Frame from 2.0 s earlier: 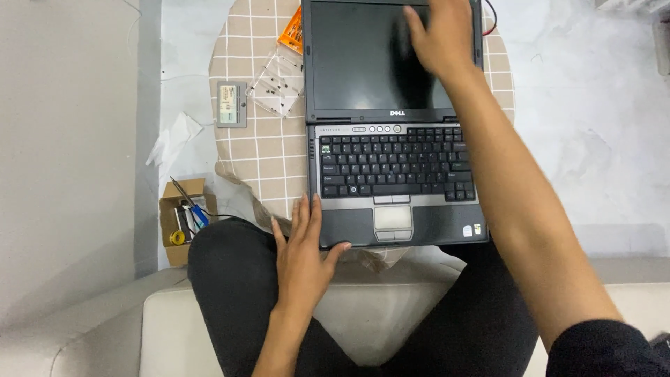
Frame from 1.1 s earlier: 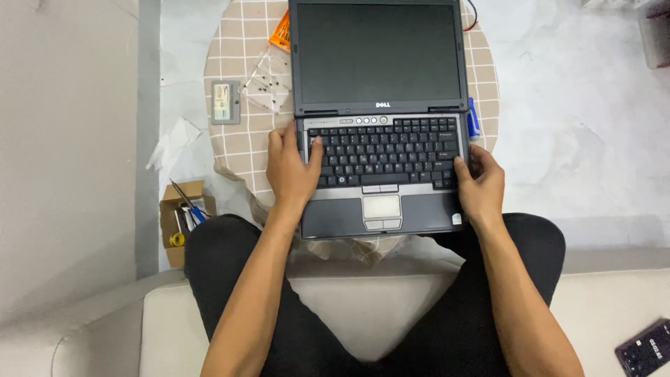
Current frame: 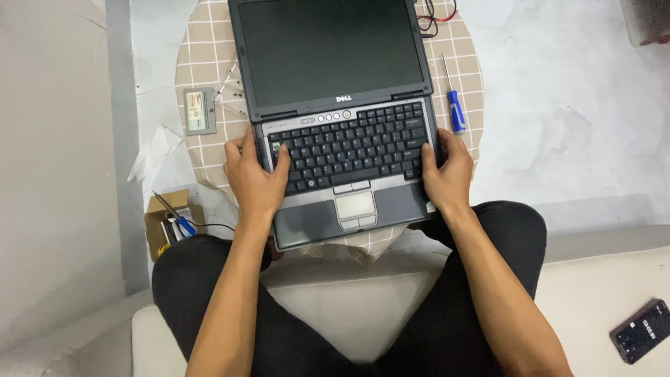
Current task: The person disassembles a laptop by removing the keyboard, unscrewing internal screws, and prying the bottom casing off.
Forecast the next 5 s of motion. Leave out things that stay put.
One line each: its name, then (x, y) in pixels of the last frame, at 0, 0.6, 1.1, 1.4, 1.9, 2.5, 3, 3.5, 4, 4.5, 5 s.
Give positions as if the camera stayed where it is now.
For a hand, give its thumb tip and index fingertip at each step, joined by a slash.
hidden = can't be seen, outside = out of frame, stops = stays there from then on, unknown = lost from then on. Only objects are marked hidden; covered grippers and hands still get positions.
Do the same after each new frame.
gray hinge cover strip: (340, 113) (344, 117) (344, 112) (341, 109) (220, 70) (205, 99) (211, 94) stops
left hand: (284, 149)/(253, 128) (286, 132)/(263, 103) (294, 117)/(284, 96) (304, 117)/(300, 107) (214, 86)/(216, 79) (198, 125)/(187, 109) (219, 129)/(199, 103) (218, 118)/(203, 93) (303, 142)/(285, 126) (312, 140)/(289, 128) (306, 138)/(290, 126)
right hand: (427, 145)/(438, 130) (415, 113)/(419, 96) (408, 96)/(413, 91) (418, 88)/(415, 82) (445, 53)/(450, 25) (431, 53)/(430, 45) (417, 64)/(415, 57) (436, 106)/(435, 99) (398, 121)/(403, 102) (394, 120)/(406, 104) (407, 121)/(407, 101)

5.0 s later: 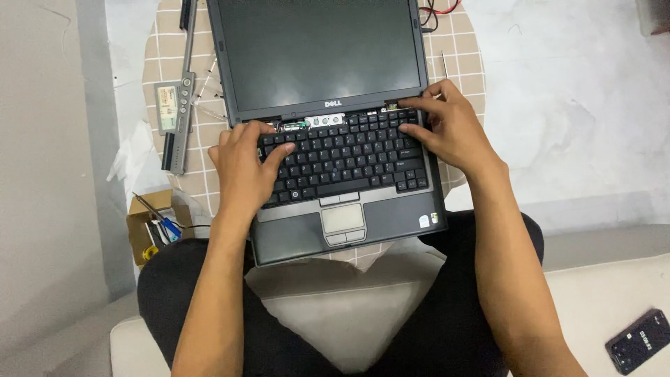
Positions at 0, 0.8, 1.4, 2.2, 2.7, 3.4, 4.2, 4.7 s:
black laptop keyboard: (341, 158) (341, 155) (343, 144) (338, 130) (337, 134) (341, 151) (328, 125) (344, 119)
left hand: (292, 148)/(274, 135) (269, 128)/(270, 135) (262, 117)/(267, 124) (245, 126)/(231, 116) (258, 195)/(218, 176) (241, 166)/(253, 165) stops
right hand: (404, 128)/(405, 106) (417, 127)/(421, 115) (410, 136)/(422, 128) (419, 102)/(415, 109) (424, 104)/(418, 113) (449, 172)/(424, 181) (292, 189)/(305, 178) (290, 181)/(298, 183)

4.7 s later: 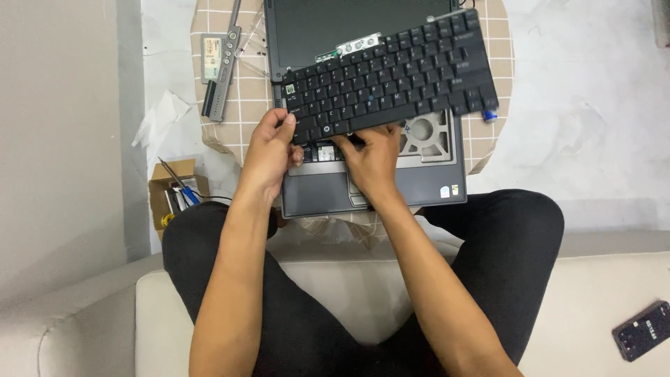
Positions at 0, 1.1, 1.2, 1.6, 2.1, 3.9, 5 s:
black laptop keyboard: (388, 80) outside outside outside outside hidden hidden
blue-handled screwdriver: (489, 113) (489, 113) (489, 113) (489, 113) (489, 113) (489, 113) (480, 81)
left hand: (289, 117)/(298, 117) outside outside outside outside unknown
right hand: (331, 136)/(339, 138) (467, 43)/(474, 24) (461, 37)/(477, 14) (451, 38)/(459, 19) (459, 35)/(458, 13) (502, 51)/(501, 41) (473, 90)/(483, 77)

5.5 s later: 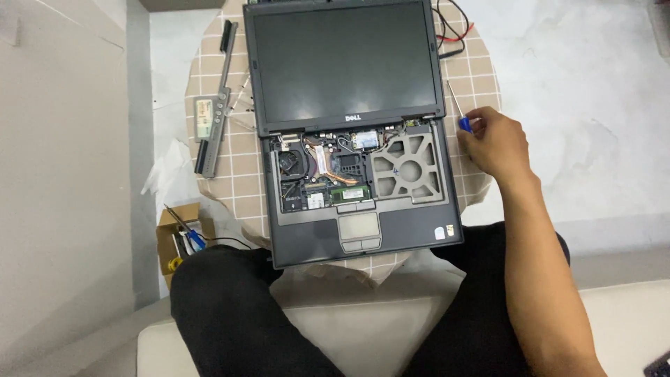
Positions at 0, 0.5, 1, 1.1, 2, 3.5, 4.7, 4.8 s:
blue-handled screwdriver: (464, 124) (470, 93) (432, 102) (431, 102) (383, 130) (324, 191) (439, 122) (433, 126)
right hand: (462, 134)/(471, 119) (468, 105)/(474, 86) (425, 105)/(429, 98) (421, 107)/(425, 99) (372, 135)/(371, 127) (320, 183)/(314, 180) (408, 129)/(411, 122) (406, 135)/(407, 126)

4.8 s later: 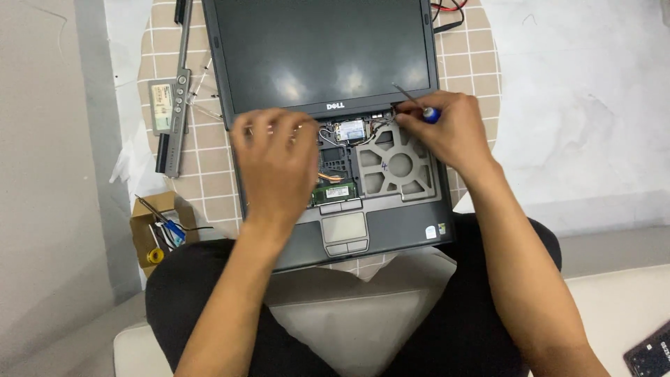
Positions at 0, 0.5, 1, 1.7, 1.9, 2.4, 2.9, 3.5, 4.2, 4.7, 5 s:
blue-handled screwdriver: (428, 113) (423, 110) (404, 122) (389, 129) (387, 129) (379, 129) (380, 130) (370, 134) (356, 128) (375, 119) (370, 119)
thin antenna wires: (371, 135) (375, 134) (372, 137) (358, 142) (358, 142) (358, 142) (353, 143) (337, 149) (343, 134) (339, 124) (338, 132)
left hand: (309, 135)/(315, 126) (351, 145)/(351, 139) (335, 142)/(335, 141) (323, 134)/(321, 128) (325, 132)/(317, 129) (322, 136)/(315, 136) (329, 142)/(327, 142) (328, 161)/(332, 151) (338, 142)/(338, 131) (334, 130)/(330, 127) (327, 119)/(326, 117)
right hand: (398, 121)/(399, 111) (398, 122)/(400, 113) (387, 125)/(384, 115) (369, 130)/(366, 122) (367, 129)/(363, 121) (364, 131)/(360, 123) (364, 130)/(360, 123) (347, 136)/(345, 124) (340, 138)/(338, 134) (346, 145)/(345, 140) (346, 130)/(344, 127)

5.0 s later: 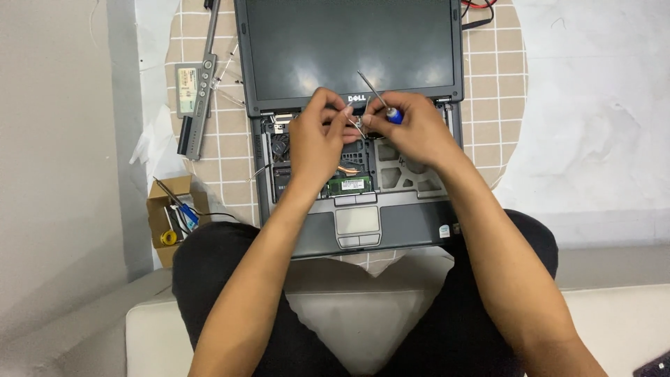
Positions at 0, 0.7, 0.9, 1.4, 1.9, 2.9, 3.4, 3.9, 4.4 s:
blue-handled screwdriver: (392, 113) (409, 126) (438, 111) (500, 89) (490, 108) (431, 113) (437, 112) (435, 114) (435, 117)
thin antenna wires: (359, 124) (371, 113) (416, 98) (459, 93) (403, 123) (379, 133) (387, 130) (387, 131) (400, 154)
left hand: (348, 111)/(347, 109) (359, 97)/(354, 94) (374, 122)/(371, 108) (386, 151)/(388, 137) (387, 143)/(387, 126) (387, 145)/(392, 128) (389, 143)/(386, 127) (393, 144)/(391, 129) (411, 126)/(403, 125)
right hand: (366, 123)/(364, 120) (382, 136)/(379, 127) (403, 124)/(405, 117) (457, 90)/(468, 95) (449, 106)/(431, 113) (408, 120)/(409, 129) (408, 115)/(411, 117) (410, 118)/(410, 131) (413, 117)/(409, 134)

